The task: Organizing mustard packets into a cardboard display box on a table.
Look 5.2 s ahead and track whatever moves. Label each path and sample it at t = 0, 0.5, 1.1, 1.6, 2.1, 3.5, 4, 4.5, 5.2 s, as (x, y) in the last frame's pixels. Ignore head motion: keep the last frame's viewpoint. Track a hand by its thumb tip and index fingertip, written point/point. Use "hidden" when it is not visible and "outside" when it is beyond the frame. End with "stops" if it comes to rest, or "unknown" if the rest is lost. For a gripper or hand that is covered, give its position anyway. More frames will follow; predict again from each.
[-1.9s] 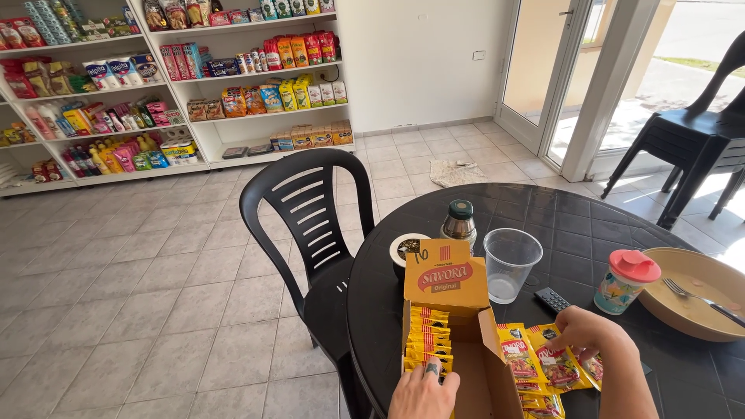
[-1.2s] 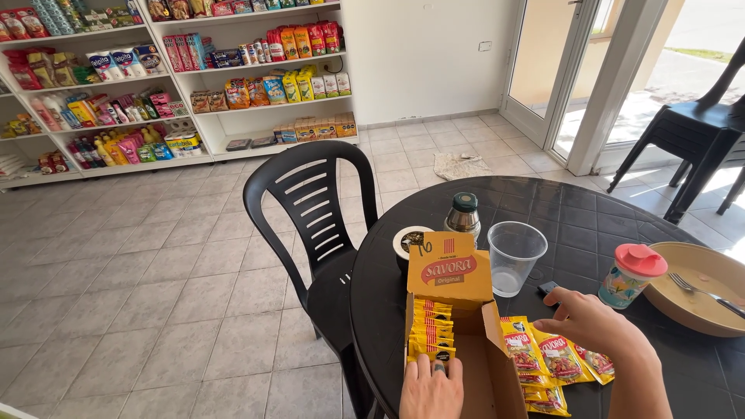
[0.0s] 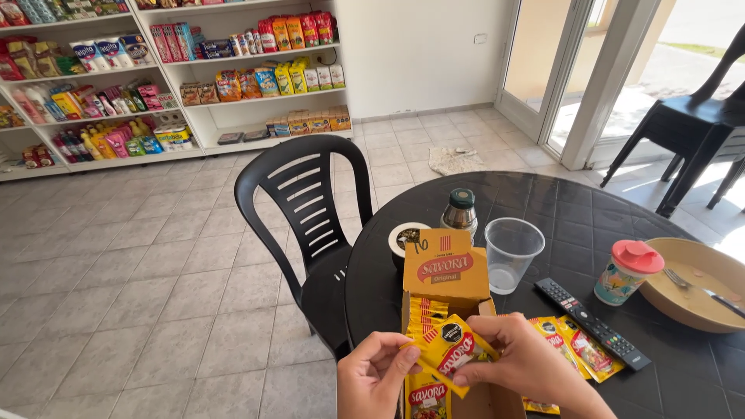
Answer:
yellow Savora mustard packet: (454, 354) (442, 364) (450, 366) (477, 355) (486, 360) (591, 357) (565, 371) stops
left hand: (417, 344)/(412, 347) (402, 341)/(402, 337) (402, 345)/(400, 337) (466, 373)/(441, 345) (466, 382)/(452, 365) (430, 375)/(437, 362) (427, 369)/(435, 348) (441, 384)/(435, 368) (444, 342)/(439, 328)
right hand: (449, 376)/(464, 360) (457, 397)/(442, 347) (453, 379)/(440, 345) (459, 339)/(457, 318) (487, 309)/(468, 316) (565, 306)/(561, 309) (544, 316)/(553, 306) (514, 316)/(520, 304) (445, 376)/(445, 350)

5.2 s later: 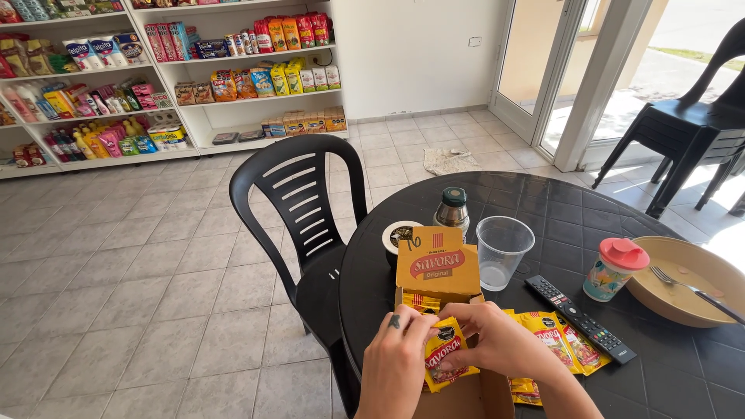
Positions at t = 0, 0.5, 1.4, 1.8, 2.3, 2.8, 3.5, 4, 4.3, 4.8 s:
yellow Savora mustard packet: (445, 353) (447, 317) (479, 291) (476, 289) (475, 290) (538, 289) (543, 331) stops
yellow Savora mustard packet: hidden hidden (425, 314) (426, 314) (426, 316) (426, 315) (427, 317) (448, 332) (452, 335) (453, 339)
left hand: (436, 332)/(431, 319) (444, 338)/(444, 316) (426, 326)/(423, 312) (428, 328)/(425, 313) (428, 328)/(425, 313) (427, 330)/(424, 315) (426, 330)/(424, 315) (444, 343)/(440, 328) (459, 360)/(445, 336) (457, 360)/(445, 340)
right hand: (437, 365)/(437, 340) (445, 320)/(439, 294) (490, 284)/(480, 268) (498, 279)/(483, 268) (498, 280)/(482, 268) (545, 274)/(545, 280) (540, 302)/(560, 303) (454, 310)/(450, 311) (460, 306)/(453, 314) (460, 312)/(453, 318)

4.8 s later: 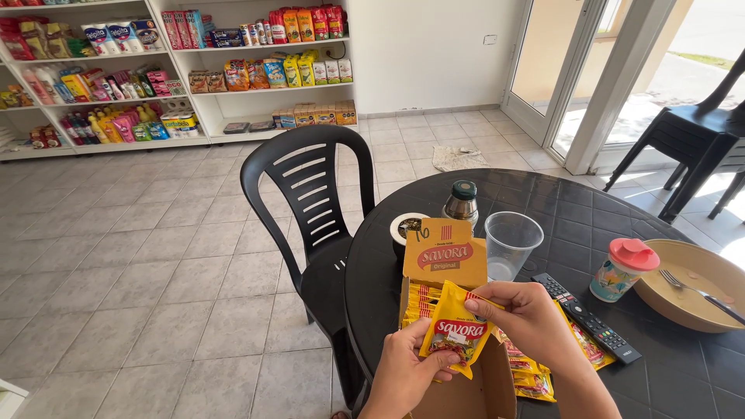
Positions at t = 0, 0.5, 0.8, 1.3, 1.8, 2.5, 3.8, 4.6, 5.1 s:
yellow Savora mustard packet: (459, 329) (456, 332) (455, 330) (443, 307) (518, 264) (513, 326) hidden hidden hidden
left hand: (461, 350)/(450, 331) (460, 351)/(450, 330) (459, 351)/(449, 329) (439, 334)/(438, 310) (437, 332)/(444, 314) (415, 346)/(425, 342) (454, 325)/(441, 292) (442, 312)/(435, 297) (444, 316)/(432, 305)
right hand: (467, 303)/(460, 309) (467, 304)/(460, 310) (466, 308)/(455, 304) (463, 306)/(464, 282) (536, 279)/(540, 258) (517, 328)/(516, 306) (444, 308)/(435, 291) (450, 294)/(444, 276) (445, 306)/(441, 280)

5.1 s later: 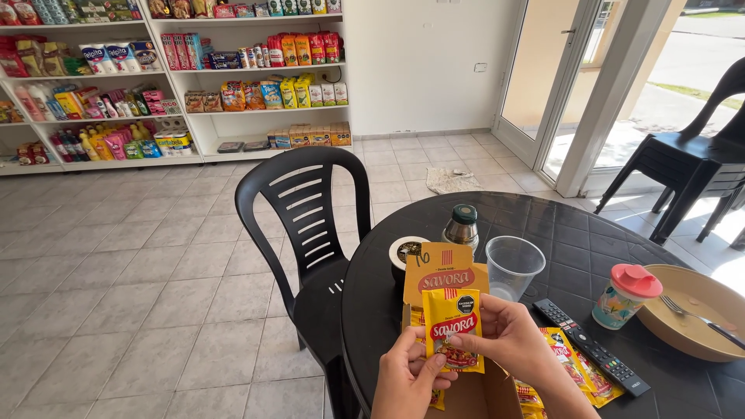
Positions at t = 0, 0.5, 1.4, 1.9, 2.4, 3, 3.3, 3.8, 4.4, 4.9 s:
yellow Savora mustard packet: (454, 331) (457, 330) (460, 311) (461, 312) (497, 321) (517, 350) (517, 357) stops
left hand: (450, 349)/(437, 337) (458, 354)/(439, 338) (440, 358)/(468, 334) (439, 363)/(469, 338) (470, 372)/(458, 328) (432, 388)/(441, 374) (437, 384)/(440, 374) (437, 380)/(433, 384) (448, 382)/(457, 360) (466, 358)/(447, 336)
right hand: (452, 339)/(446, 310) (457, 329)/(446, 309) (472, 312)/(459, 290) (482, 305)/(456, 293) (500, 322)/(497, 273) (504, 348)/(497, 323) (501, 344)/(504, 314) (491, 331)/(497, 305) (482, 373)/(458, 341) (456, 343)/(454, 310)

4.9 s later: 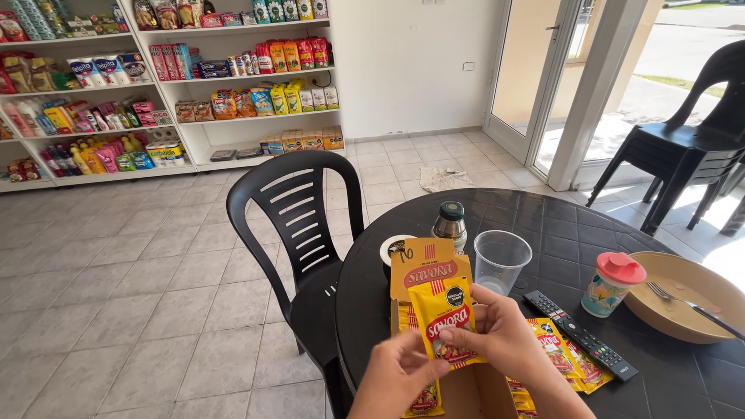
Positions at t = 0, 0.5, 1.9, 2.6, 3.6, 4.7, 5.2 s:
yellow Savora mustard packet: (447, 325) (442, 329) (551, 309) (558, 350) (583, 363) stops
yellow Savora mustard packet: hidden hidden hidden hidden (445, 312) (444, 317) (473, 305)
left hand: (450, 349)/(433, 329) (451, 360)/(443, 354) (431, 373)/(431, 375) (449, 373)/(454, 350) (451, 343)/(442, 332) (451, 347)/(441, 333) (454, 361)/(445, 332)
right hand: (440, 335)/(438, 303) (450, 303)/(435, 300) (546, 312)/(552, 286) (537, 337)/(561, 317) (460, 302)/(464, 318) (466, 296)/(453, 312) (494, 286)/(479, 300)

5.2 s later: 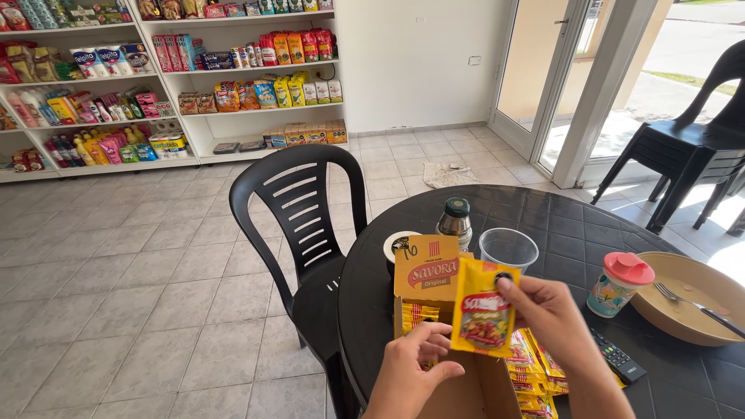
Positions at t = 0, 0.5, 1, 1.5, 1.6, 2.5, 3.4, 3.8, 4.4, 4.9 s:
yellow Savora mustard packet: (485, 307) (553, 336) (551, 346) stops
yellow Savora mustard packet: hidden hidden hidden (429, 355) (429, 355) (456, 347) (458, 326) (467, 323) (472, 329) (569, 277)
left hand: (460, 361)/(450, 331) (410, 359)/(431, 328) (423, 361)/(423, 354) (417, 357)/(426, 343) (416, 359)/(425, 345) (445, 336)/(451, 289) (469, 353)/(441, 312) (452, 337)/(438, 313) (455, 343)/(438, 318) (459, 366)/(465, 343)
right hand: (502, 285)/(486, 299) (546, 309)/(551, 323) (535, 316)/(558, 319) (523, 309)/(546, 310) (522, 310)/(544, 310) (456, 366)/(448, 323) (468, 308)/(465, 304) (483, 296)/(487, 306) (490, 298)/(495, 312) (592, 261)/(595, 271)

